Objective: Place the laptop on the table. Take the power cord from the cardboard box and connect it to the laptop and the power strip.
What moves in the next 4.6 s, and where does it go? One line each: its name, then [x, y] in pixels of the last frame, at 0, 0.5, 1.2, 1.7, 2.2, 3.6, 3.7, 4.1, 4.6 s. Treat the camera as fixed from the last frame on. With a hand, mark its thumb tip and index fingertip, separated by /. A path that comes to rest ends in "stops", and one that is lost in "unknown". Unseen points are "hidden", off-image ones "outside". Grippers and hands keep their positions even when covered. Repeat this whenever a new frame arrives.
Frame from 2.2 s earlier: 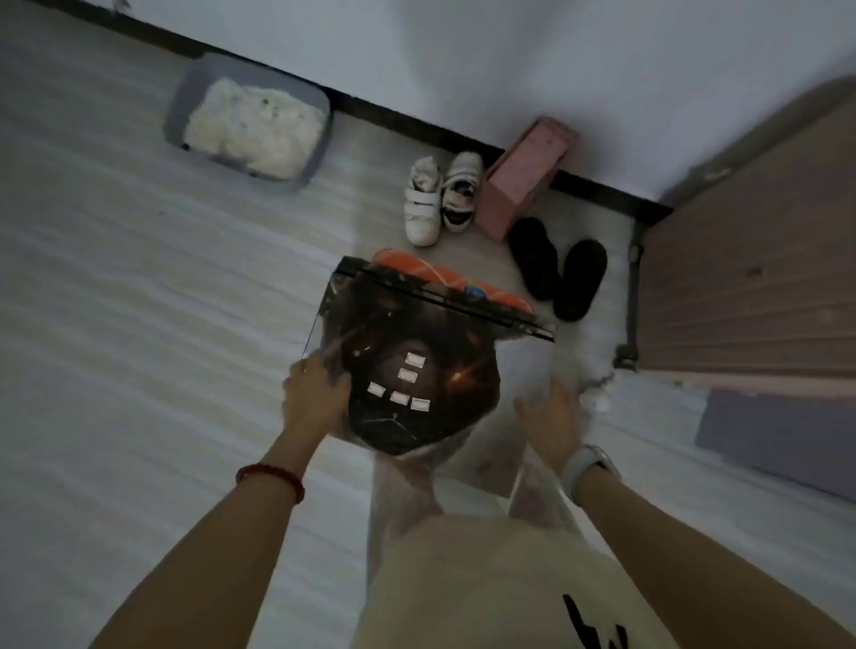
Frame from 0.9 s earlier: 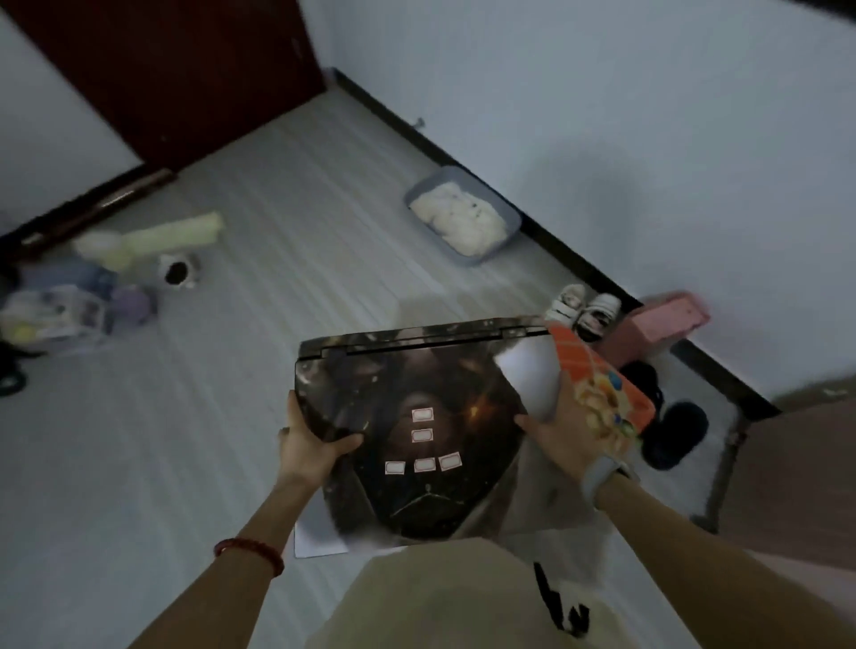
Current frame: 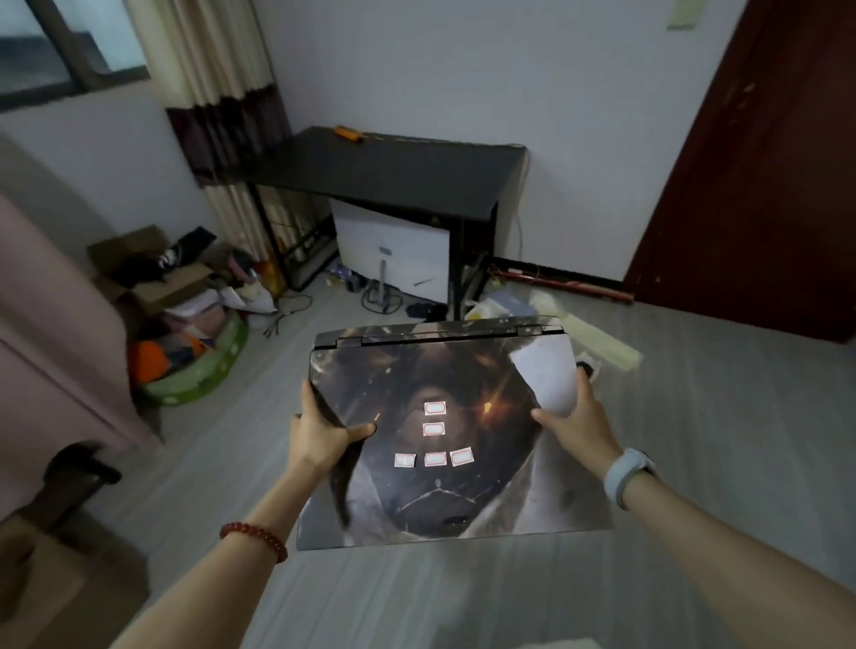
laptop with patterned lid: [444, 431] [386, 260] [331, 165] [355, 153] [368, 159] stops
left hand: [379, 424]/[317, 373] [343, 254]/[299, 236] [299, 160]/[268, 150] [329, 140]/[312, 135] [346, 148]/[338, 142] [347, 147]/[343, 142] [343, 143]/[341, 140] [255, 152]/[254, 156] [138, 200]/[139, 206]
right hand: [532, 410]/[573, 364] [434, 234]/[452, 219] [362, 147]/[376, 139] [382, 142]/[396, 141] [390, 149]/[408, 149] [381, 146]/[390, 147] [372, 143]/[378, 144] [279, 146]/[276, 150] [178, 187]/[177, 194]

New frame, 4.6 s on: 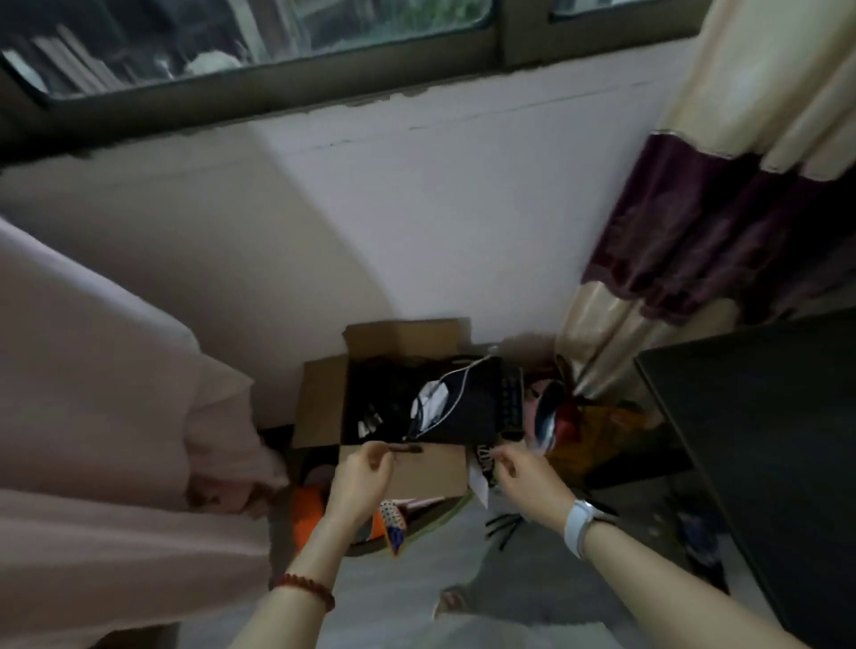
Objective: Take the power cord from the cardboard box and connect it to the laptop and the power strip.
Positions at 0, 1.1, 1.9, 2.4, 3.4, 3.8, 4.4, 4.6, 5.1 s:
black power cord with adapter: [374, 412] [368, 389] [451, 296] hidden hidden hidden outside outside hidden
left hand: [389, 450]/[391, 444] [340, 415]/[319, 401] [454, 284]/[400, 206] unknown
right hand: [494, 457]/[484, 449] [367, 351]/[369, 353] [500, 42]/[452, 49] unknown

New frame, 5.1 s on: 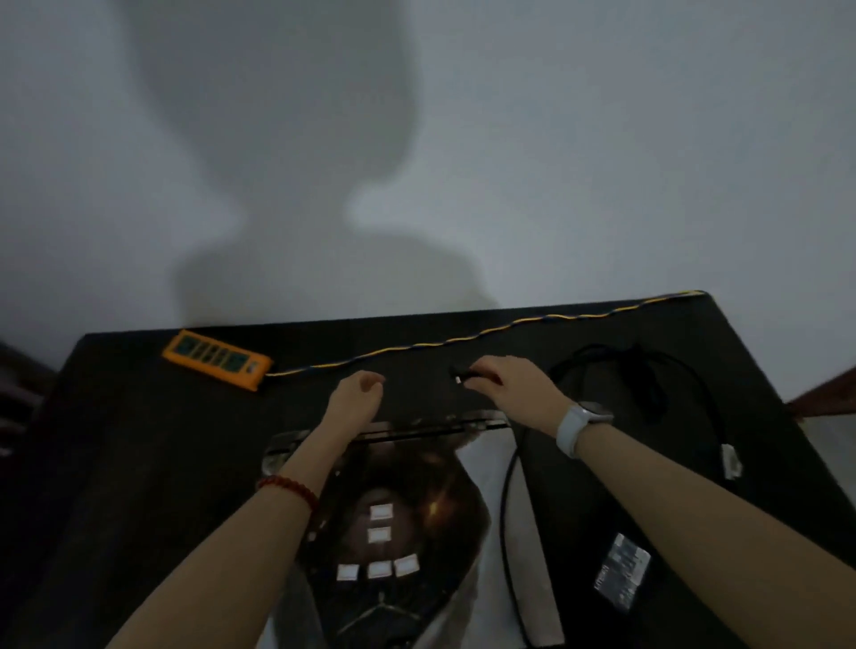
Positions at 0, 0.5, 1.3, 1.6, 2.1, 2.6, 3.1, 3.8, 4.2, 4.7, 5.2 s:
black power cord with adapter: [622, 562] [573, 540] [591, 545] [591, 552] [590, 549] [591, 550] [590, 550] [604, 558] [609, 549] [635, 440] [642, 442]
left hand: [380, 386]/[387, 381] [374, 421]/[370, 421] [417, 417]/[413, 422] [413, 421]/[409, 425] [406, 425]/[405, 424] [405, 423]/[404, 424] [404, 421]/[403, 419] [486, 508]/[471, 467] [508, 535]/[502, 499] [575, 475]/[539, 446] [597, 485]/[559, 429]
right hand: [468, 381]/[469, 376] [409, 393]/[402, 382] [444, 398]/[430, 389] [433, 402]/[418, 394] [429, 403]/[415, 396] [435, 401]/[415, 402] [435, 407]/[413, 404] [572, 501]/[573, 458] [605, 618]/[593, 525] [652, 471]/[651, 430] [686, 438]/[692, 436]

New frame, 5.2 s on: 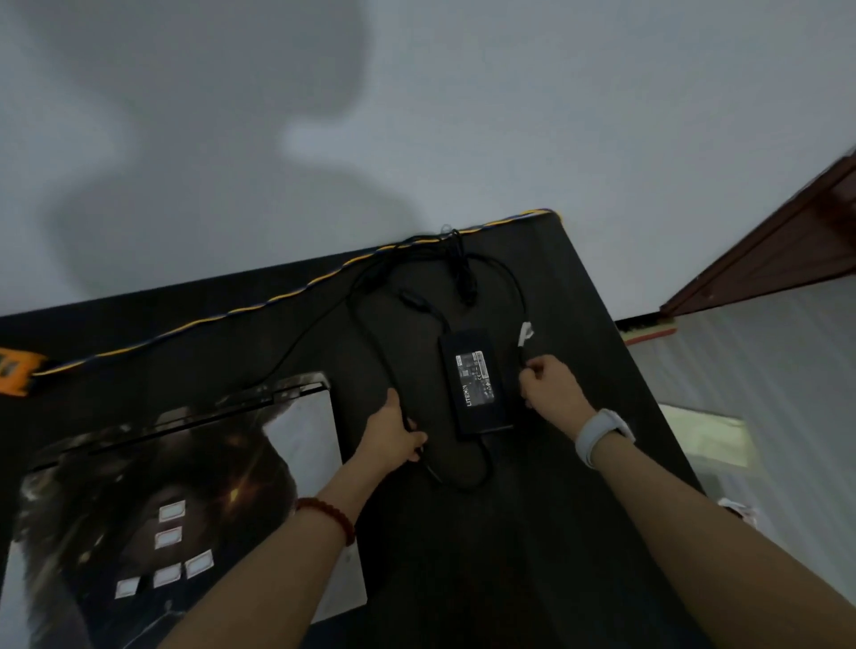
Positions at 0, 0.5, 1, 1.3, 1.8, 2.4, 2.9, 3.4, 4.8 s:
black power cord with adapter: [473, 381] [492, 341] [420, 292] [197, 247] outside outside outside outside hidden
orange power strip: [16, 371] [16, 371] [16, 371] [16, 371] [16, 371] outside outside outside outside
left hand: [425, 434]/[394, 379] [455, 394]/[435, 366] [291, 324]/[295, 313] [42, 283]/[57, 266] outside [3, 365]/outside [4, 369]/outside outside outside
right hand: [513, 371]/[525, 366] [500, 377]/[525, 340] [419, 279]/[386, 258] [121, 188]/[100, 157] outside [4, 319]/[26, 321] outside/[24, 318] outside outside

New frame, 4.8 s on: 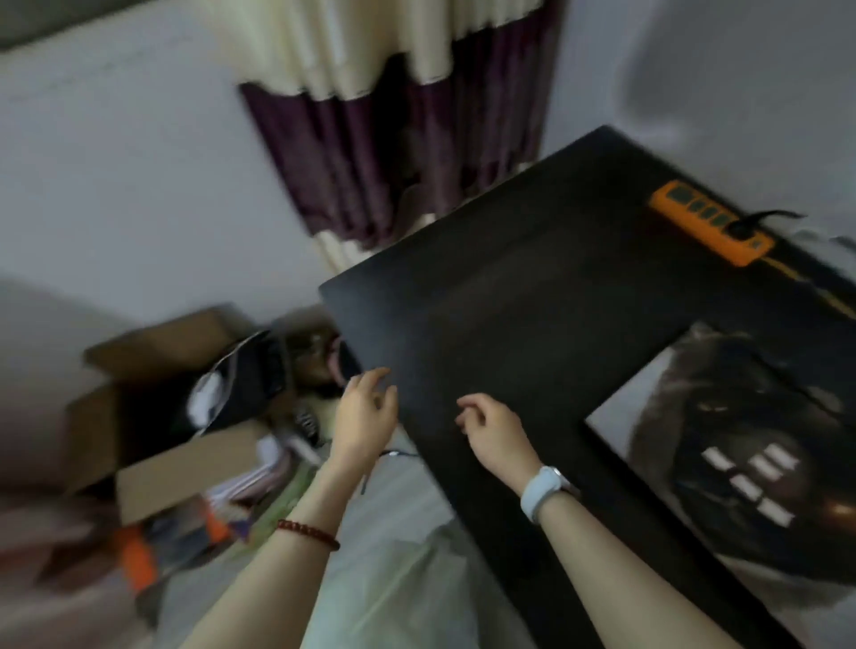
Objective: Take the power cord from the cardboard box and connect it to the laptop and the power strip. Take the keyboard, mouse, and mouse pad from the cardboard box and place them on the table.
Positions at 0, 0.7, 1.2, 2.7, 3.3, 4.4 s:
black keyboard: [272, 368] [272, 368] [271, 359] [125, 291] [191, 185] outside
white wired mouse: [206, 399] [206, 399] [212, 394] [79, 326] [77, 262] outside
black and green mouse pad: [234, 391] [234, 391] [231, 394] [89, 322] [89, 196] [663, 618]
left hand: [401, 381]/[394, 366] [176, 420]/[158, 409] [226, 401]/[200, 375] [104, 332]/[54, 291] [158, 266]/outside outside
right hand: [473, 406]/[461, 398] [228, 389]/[254, 365] [245, 378]/[288, 344] [87, 304]/[109, 281] [52, 252]/outside outside

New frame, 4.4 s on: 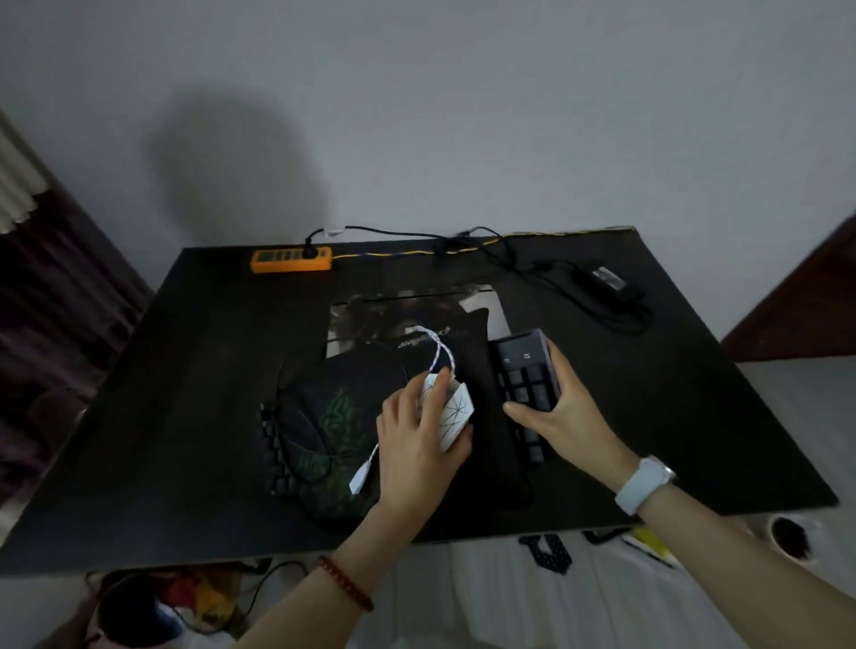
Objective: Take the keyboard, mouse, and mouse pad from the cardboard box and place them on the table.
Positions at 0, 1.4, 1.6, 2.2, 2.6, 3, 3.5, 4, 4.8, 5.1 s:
black keyboard: [415, 415] [411, 464] stops
white wired mouse: [447, 409] [504, 448] [488, 450] [420, 391] [423, 367] [529, 360] [566, 375] [572, 377] [593, 388] [588, 402]
black and green mouse pad: [388, 422] [435, 449] [435, 449] [441, 451] [454, 443] [609, 397] [633, 397] [629, 397] [676, 391] [676, 391]
left hand: [469, 432]/[449, 372] [519, 481]/[483, 411] [489, 479]/[471, 424] [430, 414]/[401, 374] [432, 390]/[402, 352] [537, 380]/[508, 350] [573, 393]/[538, 371] [579, 396]/[546, 364] [606, 410]/[567, 378] [559, 390]/[542, 372]
right hand: [499, 404]/[527, 328] [546, 428]/[552, 412] [499, 438]/[516, 431] [504, 420]/[530, 409] [534, 399]/[538, 388] [698, 360]/[700, 346] [713, 380]/[716, 370] [718, 391]/[727, 385] [662, 384]/[654, 377] [585, 387]/[589, 379]

